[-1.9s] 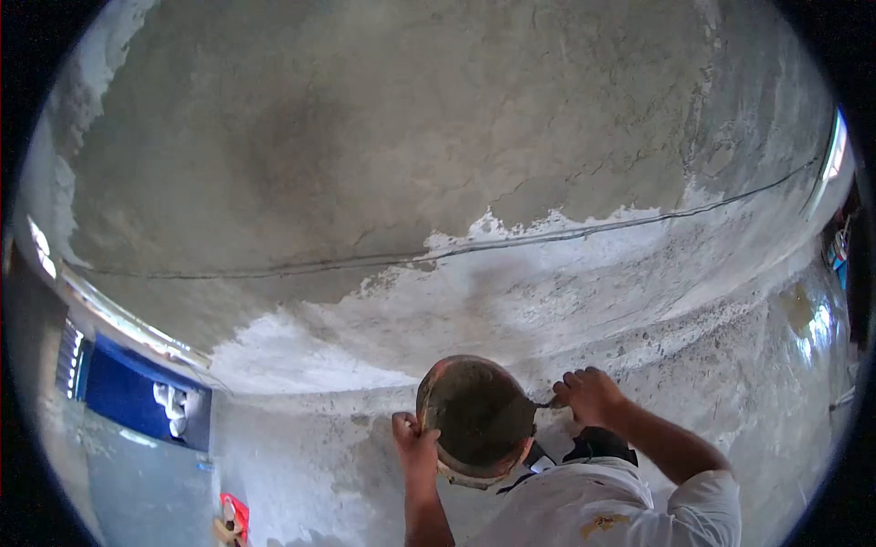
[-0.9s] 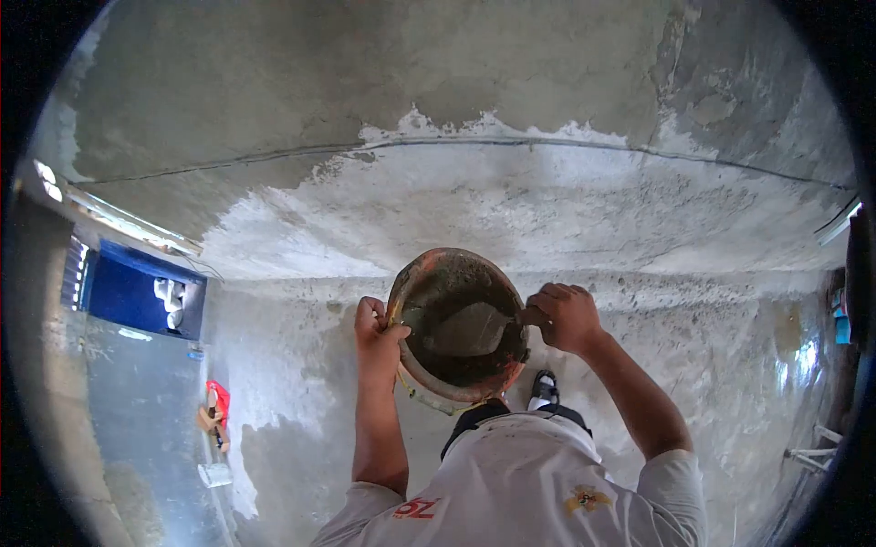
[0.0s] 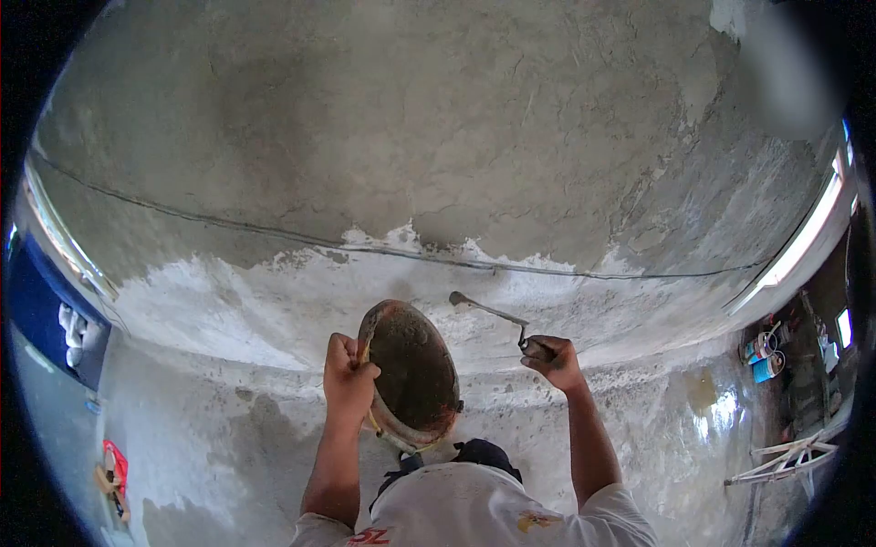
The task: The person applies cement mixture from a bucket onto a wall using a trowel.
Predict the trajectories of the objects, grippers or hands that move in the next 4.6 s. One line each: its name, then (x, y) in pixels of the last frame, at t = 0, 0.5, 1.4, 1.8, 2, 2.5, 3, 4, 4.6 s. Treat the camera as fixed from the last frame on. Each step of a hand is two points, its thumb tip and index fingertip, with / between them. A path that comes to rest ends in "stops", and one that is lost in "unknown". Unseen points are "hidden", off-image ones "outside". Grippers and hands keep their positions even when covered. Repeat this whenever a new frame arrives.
orange cement bucket: (409, 375) (434, 357) (409, 373) (401, 378) (398, 384) (396, 388) (396, 396) (400, 406) (385, 413)
pointed metal trowel: (509, 321) (528, 265) (517, 259) (535, 255) (532, 244) (514, 304) (471, 303) (482, 297) (502, 375)
left hand: (373, 371)/(353, 355) (397, 369)/(375, 358) (380, 390)/(360, 387) (373, 397)/(354, 392) (370, 402)/(352, 399) (369, 407)/(351, 404) (363, 415)/(343, 408) (366, 425)/(344, 416) (348, 425)/(324, 415)
right hand: (524, 362)/(527, 347) (543, 302)/(542, 298) (539, 286)/(545, 278) (563, 282)/(571, 273) (565, 273)/(570, 265) (550, 332)/(545, 321) (484, 335)/(486, 338) (487, 324)/(489, 330) (510, 403)/(518, 413)

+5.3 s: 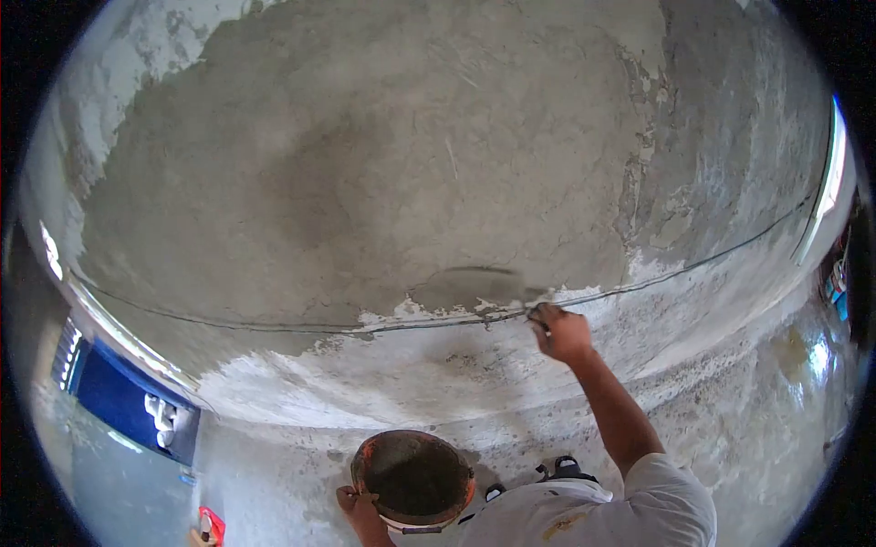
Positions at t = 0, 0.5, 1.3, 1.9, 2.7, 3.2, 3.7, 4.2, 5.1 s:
orange cement bucket: (413, 480) (413, 483) (386, 476) (356, 464) (376, 462) (385, 471) (386, 465) (384, 462) (404, 440)
pointed metal trowel: (504, 293) (480, 296) (491, 292) (488, 241) (494, 281) (506, 364) (431, 463) (424, 448) (463, 419)
left hand: (371, 495)/(353, 492) (374, 499)/(353, 498) (350, 488)/(331, 486) (329, 479)/(313, 476) (346, 481)/(331, 479) (352, 481)/(337, 476) (354, 466)/(345, 465) (357, 466)/(341, 454) (370, 443)/(350, 433)
right hand: (533, 326)/(540, 313) (514, 330)/(519, 309) (532, 310)/(537, 293) (531, 273)/(532, 255) (523, 298)/(524, 285) (521, 403)/(529, 397) (457, 486)/(451, 469) (455, 451)/(454, 445) (512, 430)/(502, 413)

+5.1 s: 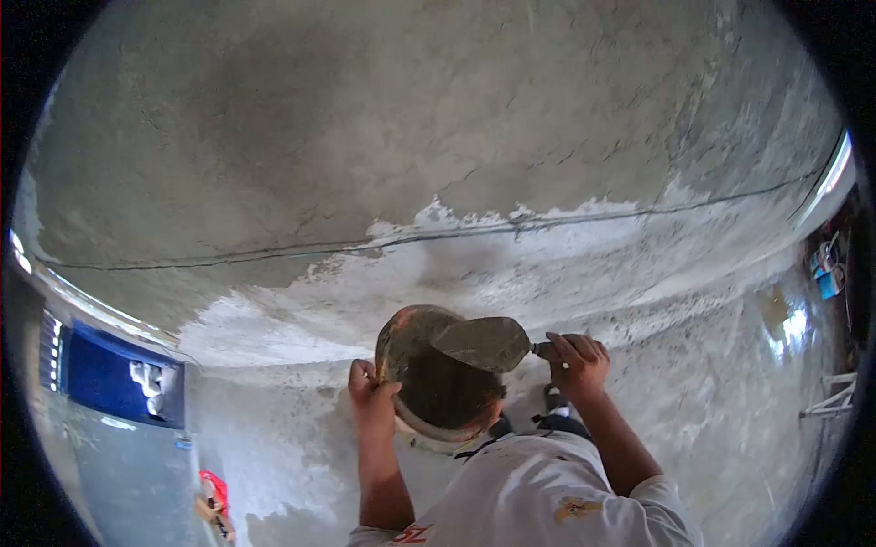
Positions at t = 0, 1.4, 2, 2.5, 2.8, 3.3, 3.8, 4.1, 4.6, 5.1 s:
orange cement bucket: (438, 377) (429, 386) (431, 389) (419, 402) (420, 415) (425, 418) (425, 426) (432, 438) (473, 446) (444, 464)
pointed metal trowel: (504, 346) (535, 208) (523, 211) (599, 211) (553, 280) (476, 392) (477, 410) (470, 406) (496, 433) (465, 441)
left hand: (397, 387)/(372, 377) (395, 410)/(375, 412) (397, 413)/(377, 415) (385, 429)/(368, 432) (387, 438)/(368, 438) (384, 434)/(363, 429) (385, 437)/(369, 436) (390, 456)/(368, 455) (424, 452)/(404, 453) (394, 467)/(370, 467)
right hand: (558, 357)/(551, 337) (569, 245)/(571, 235) (559, 246)/(562, 234) (626, 250)/(633, 239) (583, 313)/(588, 305) (507, 422)/(514, 405) (527, 430)/(523, 409) (520, 395)/(508, 389) (526, 430)/(508, 427) (523, 439)/(512, 435)

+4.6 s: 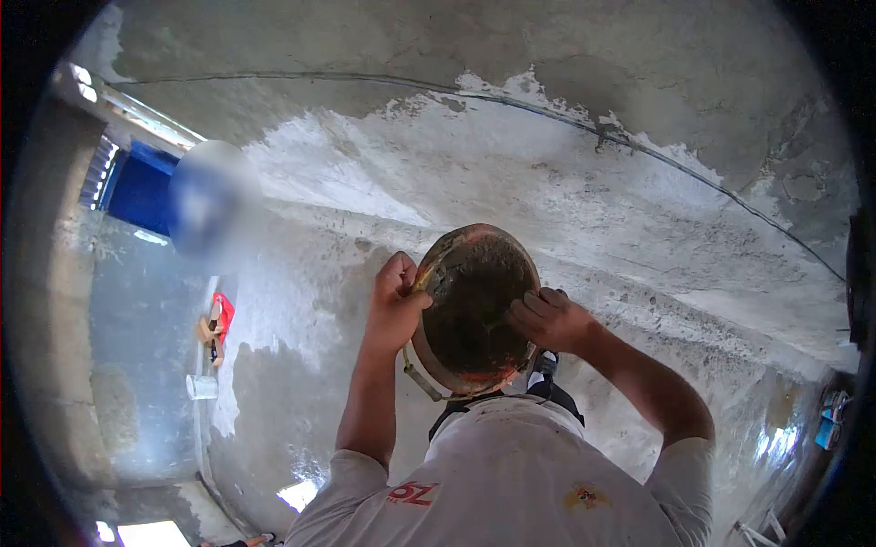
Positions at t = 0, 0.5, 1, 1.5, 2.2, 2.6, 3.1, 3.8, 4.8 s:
orange cement bucket: (474, 312) (438, 320) (393, 300) (434, 226) (460, 192) (462, 205) (444, 211) (439, 217) (430, 222)
pointed metal trowel: (501, 317) (469, 309) (456, 304) (511, 226) (593, 118) (640, 142) (592, 110) (597, 133) (618, 118)
left hand: (424, 297)/(405, 287) (390, 304)/(367, 293) (364, 283)/(343, 268) (387, 225)/(365, 215) (425, 191)/(405, 181) (428, 202)/(408, 191) (413, 212)/(396, 202) (407, 221)/(390, 212) (399, 227)/(383, 220)
right hand: (530, 330)/(515, 316) (523, 335)/(516, 323) (501, 339)/(497, 331) (555, 257)/(558, 239) (610, 172)/(621, 153) (652, 191)/(659, 188) (618, 155)/(621, 150) (623, 175)/(629, 171) (641, 167)/(648, 154)

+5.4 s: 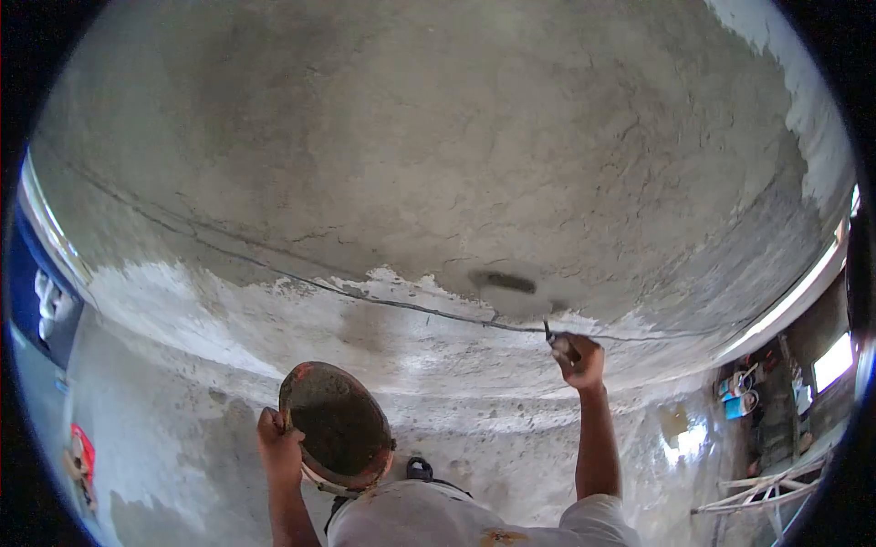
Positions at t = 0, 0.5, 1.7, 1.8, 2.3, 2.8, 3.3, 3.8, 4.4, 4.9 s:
orange cement bucket: (337, 427) (342, 432) (347, 456) (343, 460) (301, 455) (282, 455) (298, 454) (304, 447) (310, 455) (290, 453)
pointed metal trowel: (531, 312) (463, 300) (420, 384) (418, 372) (418, 335) (408, 335) (446, 301) (403, 320) (404, 318) (428, 441)
left hand: (297, 435)/(277, 430) (300, 440)/(276, 432) (297, 464)/(272, 457) (292, 466)/(269, 458) (254, 462)/(239, 458) (238, 465)/(221, 458) (251, 464)/(234, 460) (255, 463)/(244, 460) (259, 469)/(246, 466) (246, 460)/(234, 454)
right hand: (552, 348)/(560, 341) (478, 339)/(482, 328) (434, 419)/(435, 420) (427, 407)/(428, 407) (414, 373)/(415, 374) (402, 372)/(402, 376) (430, 337)/(421, 340) (408, 355)/(412, 351) (404, 350)/(408, 351) (430, 468)/(438, 476)

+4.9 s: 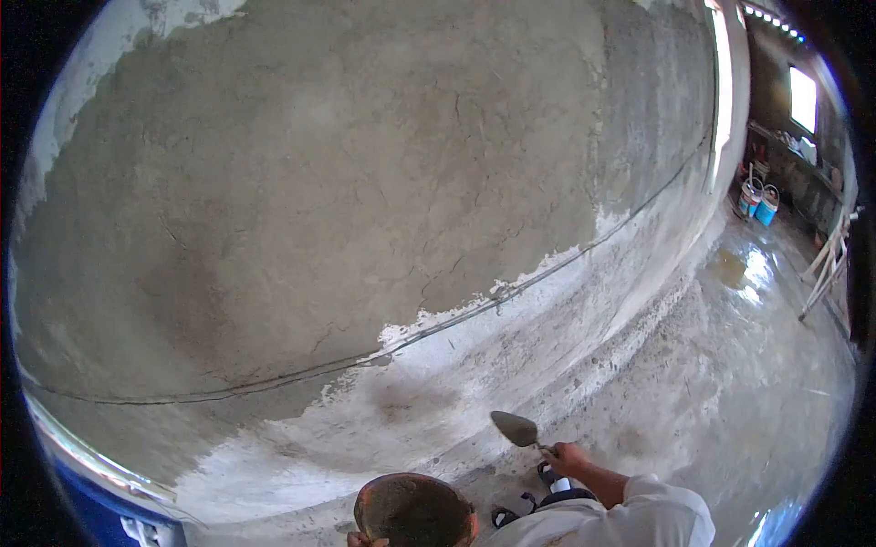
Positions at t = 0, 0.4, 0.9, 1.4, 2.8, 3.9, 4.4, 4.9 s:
orange cement bucket: (415, 513) (436, 505) (495, 453) (564, 443) (648, 454) (703, 383) (682, 361) (689, 374)
pointed metal trowel: (526, 436) (525, 452) (505, 451) (548, 418) (645, 370) (687, 327) (696, 290) (690, 265)
left hand: (382, 540)/(370, 540) (402, 502)/(396, 507) (468, 468)/(453, 473) (508, 451)/(510, 454) (547, 509)/(526, 492) (649, 452)/(638, 450) (666, 405)/(629, 420) (648, 405)/(630, 424)
right hand: (542, 456)/(555, 458) (540, 487)/(552, 480) (538, 488)/(533, 472) (588, 457)/(581, 451) (637, 446)/(640, 440) (698, 394)/(690, 390) (709, 371)/(707, 366) (695, 343)/(691, 333)

